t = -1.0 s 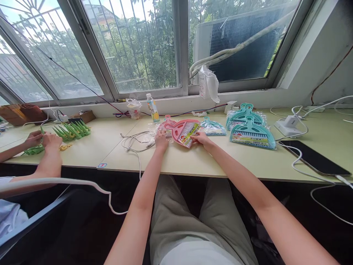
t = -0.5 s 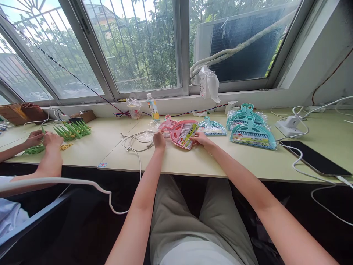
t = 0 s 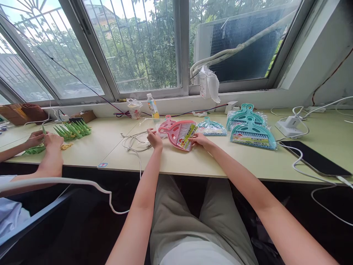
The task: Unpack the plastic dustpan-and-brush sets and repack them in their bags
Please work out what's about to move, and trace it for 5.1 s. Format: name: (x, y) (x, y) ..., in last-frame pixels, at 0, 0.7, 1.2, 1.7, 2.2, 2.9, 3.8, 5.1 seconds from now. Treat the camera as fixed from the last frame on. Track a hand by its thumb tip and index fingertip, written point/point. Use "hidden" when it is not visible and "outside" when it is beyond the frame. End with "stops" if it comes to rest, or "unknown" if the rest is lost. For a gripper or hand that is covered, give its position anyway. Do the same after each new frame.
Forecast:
pink dustpan and brush set: (181, 134) (182, 133) (181, 133) (185, 129) (183, 128) stops
clear plastic packaging bag: (153, 127) (162, 124) (166, 124) (170, 124) (176, 121) (179, 122) (181, 124) (183, 124)
left hand: (153, 135)/(153, 128) (163, 133)/(167, 127) (169, 132)/(171, 124) (171, 132)/(174, 126) (169, 128)/(162, 120) (178, 133)/(180, 130) (172, 128)/(171, 122) (181, 137)/(184, 133)
right hand: (187, 140)/(187, 138) (188, 139)/(188, 136) (187, 139)/(187, 137) (189, 135)/(191, 133) stops

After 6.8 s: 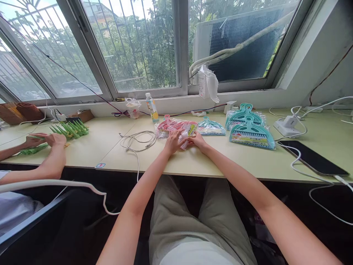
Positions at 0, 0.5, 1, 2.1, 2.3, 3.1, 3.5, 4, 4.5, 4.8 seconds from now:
left hand: (186, 139)/(186, 132) (185, 143)/(188, 134) (180, 143)/(189, 135) (184, 140)/(186, 139) (187, 141)/(190, 134) (187, 140)/(189, 133) (184, 140)/(189, 134) (189, 141)/(188, 135) stops

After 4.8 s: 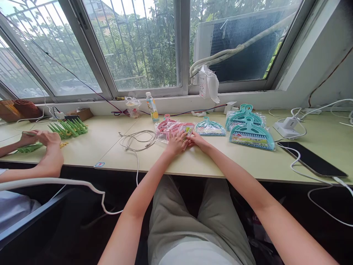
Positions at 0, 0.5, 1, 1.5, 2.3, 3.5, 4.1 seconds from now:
pink dustpan and brush set: (180, 132) (181, 132) (181, 132) (181, 132) (181, 131) (185, 124) (188, 122)
clear plastic packaging bag: (180, 132) (181, 132) (181, 132) (181, 132) (181, 131) (185, 124) (188, 122)
right hand: (185, 137)/(185, 134) (186, 137)/(186, 134) (185, 137)/(186, 134) (184, 138)/(187, 134) (187, 137)/(188, 132) (189, 130)/(193, 127) (190, 129)/(195, 126)

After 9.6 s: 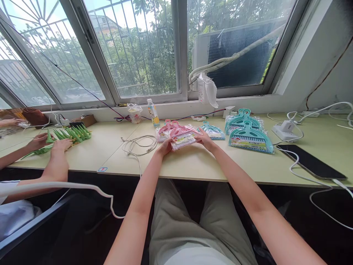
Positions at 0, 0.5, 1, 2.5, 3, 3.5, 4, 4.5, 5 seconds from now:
left hand: (176, 142)/(178, 136) (179, 138)/(179, 133) (184, 142)/(183, 136) (179, 137)/(169, 130) (179, 137)/(176, 139) (179, 136)/(176, 137) (179, 137)/(175, 138) stops

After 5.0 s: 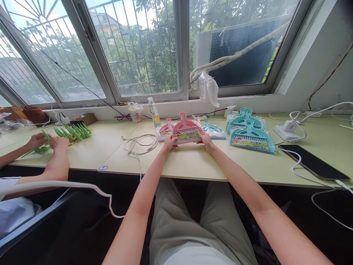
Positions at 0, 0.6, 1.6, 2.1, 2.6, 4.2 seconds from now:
pink dustpan and brush set: (186, 130) (184, 130) (174, 134) stops
clear plastic packaging bag: (186, 130) (184, 130) (174, 134) stops
bagged teal dustpan and brush set: (212, 131) (212, 131) (212, 131) (212, 131) (212, 131) (201, 127)
left hand: (178, 137)/(178, 137) (175, 138)/(175, 138) (162, 138)/(162, 137) (161, 139)/(160, 135) (162, 139)/(159, 135) (173, 133)/(176, 137)
right hand: (196, 132)/(196, 132) (196, 133)/(195, 134) (204, 135)/(199, 131) (206, 136)/(206, 132) (218, 136)/(220, 130) (218, 127)/(216, 125)

